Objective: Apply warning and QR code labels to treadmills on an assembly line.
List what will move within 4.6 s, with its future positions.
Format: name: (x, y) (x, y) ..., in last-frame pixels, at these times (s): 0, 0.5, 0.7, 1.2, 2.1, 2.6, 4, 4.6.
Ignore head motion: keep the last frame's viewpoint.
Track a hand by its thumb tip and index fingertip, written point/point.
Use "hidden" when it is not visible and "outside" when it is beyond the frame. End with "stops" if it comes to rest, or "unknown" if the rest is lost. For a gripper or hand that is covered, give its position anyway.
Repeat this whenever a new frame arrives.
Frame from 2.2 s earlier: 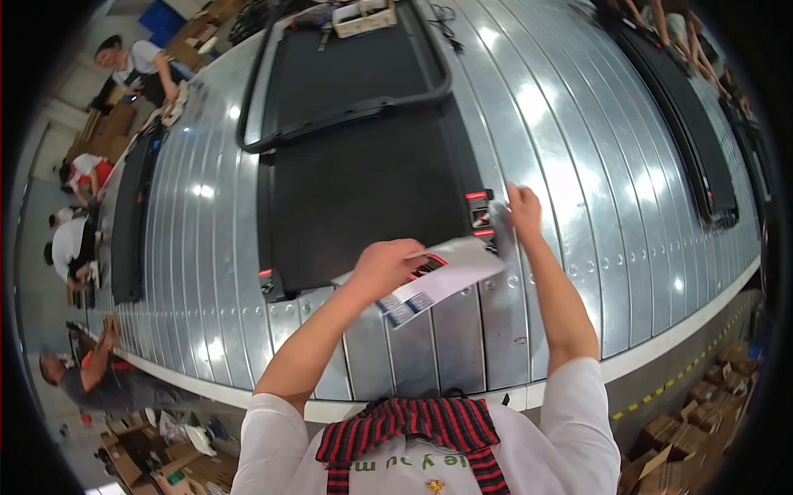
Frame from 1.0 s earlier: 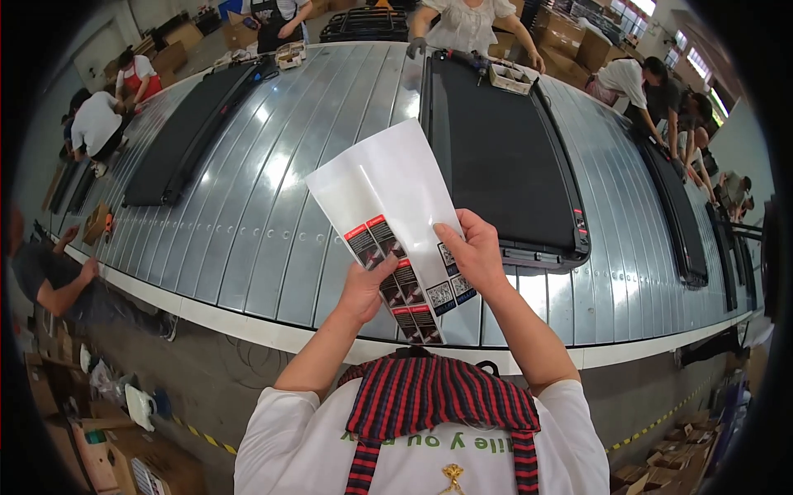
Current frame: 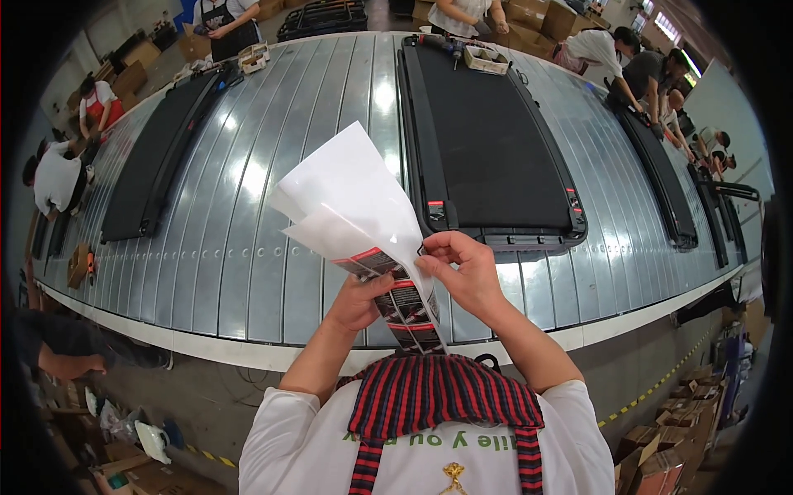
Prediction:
bunch of white label sheets: (369, 225) (358, 231) (354, 235) (341, 208) (434, 232) (465, 233) (428, 278) (436, 256)
blue and white QR code label: (423, 251) (433, 239) (437, 234) (447, 222) hidden hidden (434, 198) (436, 196)
red and black warning label: (356, 267) (345, 271) (338, 271) (317, 242) (403, 250) (438, 252) hidden hidden
left hand: (390, 277)/(400, 252) (383, 285)/(389, 255) (375, 288)/(382, 258) (356, 248)/(355, 227) (415, 271)/(405, 270) (452, 274)/(445, 266) (399, 259)/(405, 259) (413, 236)/(416, 236)
right hand: (422, 263)/(427, 244) (419, 264)/(417, 258) (414, 269)/(412, 263) (462, 221)/(456, 221) (423, 286)/(420, 278) (458, 293)/(457, 287) (441, 195)/(444, 199) (444, 195)/(444, 198)

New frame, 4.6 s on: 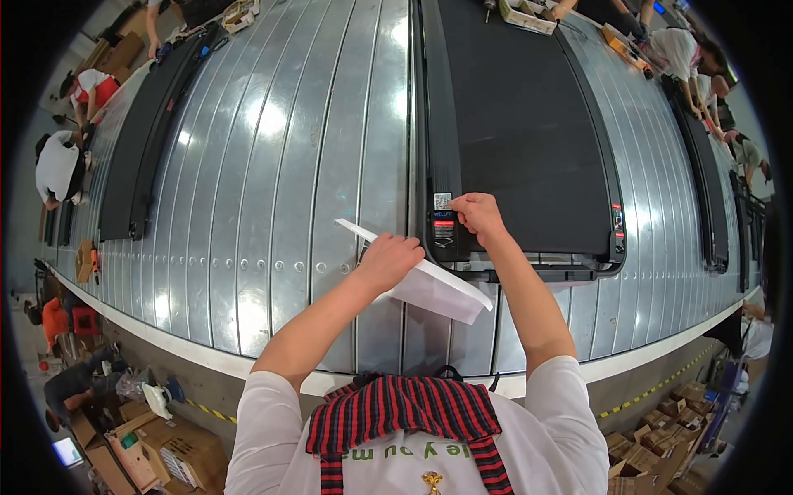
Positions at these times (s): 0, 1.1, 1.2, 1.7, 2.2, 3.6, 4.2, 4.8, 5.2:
bunch of white label sheets: (431, 287) (436, 286) (435, 285) (428, 281) (427, 282) (316, 391) (244, 426) (199, 419) (169, 388)
blue and white QR code label: (442, 205) (446, 205) (446, 205) (446, 205) (445, 208) hidden (472, 189) stops
left hand: (406, 260)/(410, 259) (420, 248)/(419, 247) (417, 250)/(417, 249) (409, 251)/(409, 249) (415, 249)/(415, 247) (288, 400)/(291, 391) (231, 433)/(233, 428) (195, 430)/(195, 428) (165, 398)/(166, 397)
right hand: (452, 204)/(453, 209) (455, 202)/(456, 207) (455, 202)/(458, 207) (453, 202)/(455, 205) (454, 206)/(455, 211) (435, 196)/(455, 172) (283, 317)/(282, 298) (272, 299)/(276, 281) (258, 274)/(266, 260)

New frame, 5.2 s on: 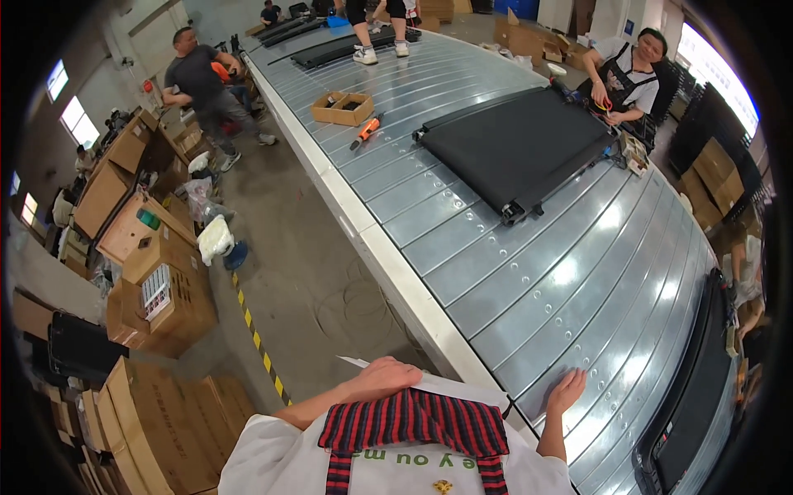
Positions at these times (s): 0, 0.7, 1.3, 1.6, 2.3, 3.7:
bunch of white label sheets: (444, 387) (459, 337) (449, 320) (449, 319) (435, 319) (509, 414)
left hand: (409, 383)/(407, 381) (429, 331)/(426, 326) (419, 320)/(416, 317) (418, 319)/(415, 318) (399, 327)/(398, 324) (485, 410)/(471, 413)
right hand: (572, 375)/(579, 370) (583, 366)/(589, 364) (586, 368)/(591, 367) (586, 367)/(592, 366) (590, 367)/(595, 366) (582, 363)/(591, 361)

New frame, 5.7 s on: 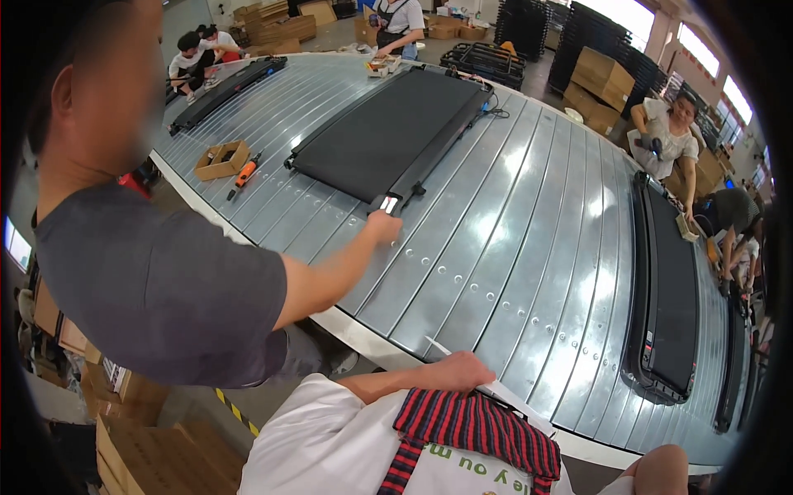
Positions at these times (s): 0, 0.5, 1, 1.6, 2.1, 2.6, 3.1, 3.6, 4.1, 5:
bunch of white label sheets: (502, 391) (497, 396) (507, 294) (538, 317) (551, 286) (548, 288) (546, 307) (538, 325) (521, 344) (612, 392)
red and black warning label: hidden hidden (464, 306) (529, 320) (558, 323) hidden hidden hidden (523, 390) (637, 372)
left hand: (475, 385)/(482, 380) (469, 386)/(470, 384) (483, 328)/(488, 315) (535, 337)/(531, 326) (556, 305)/(547, 295) (557, 313)/(548, 312) (555, 328)/(546, 327) (548, 344)/(542, 340) (505, 363)/(502, 354) (590, 407)/(585, 397)

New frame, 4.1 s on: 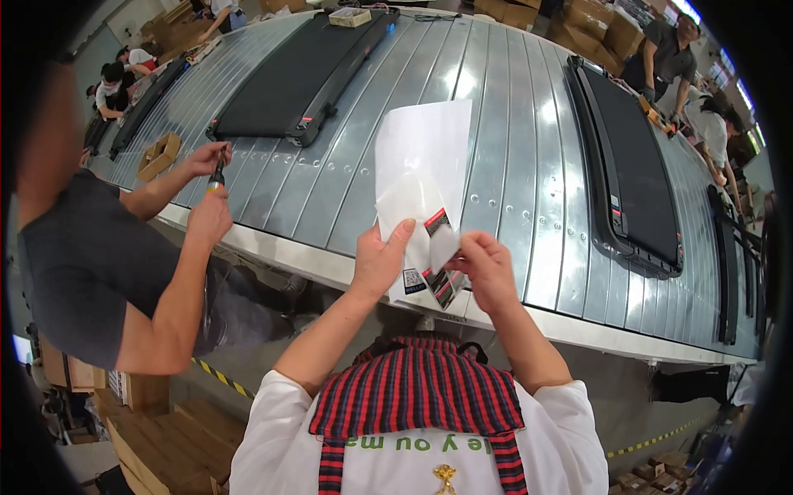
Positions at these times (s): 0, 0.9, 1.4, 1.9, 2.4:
bunch of white label sheets: (421, 198) (565, 237) (561, 205) (573, 232) (571, 250)
red and black warning label: (444, 249) (589, 212) (638, 199) hidden hidden
left hand: (406, 219)/(409, 217) (545, 262)/(538, 254) (559, 226)/(545, 216) (559, 223)/(548, 212) (554, 256)/(553, 248)
right hand: (469, 235)/(461, 241) (558, 285)/(555, 277) (621, 230)/(629, 207) (591, 243)/(594, 220) (586, 256)/(596, 213)

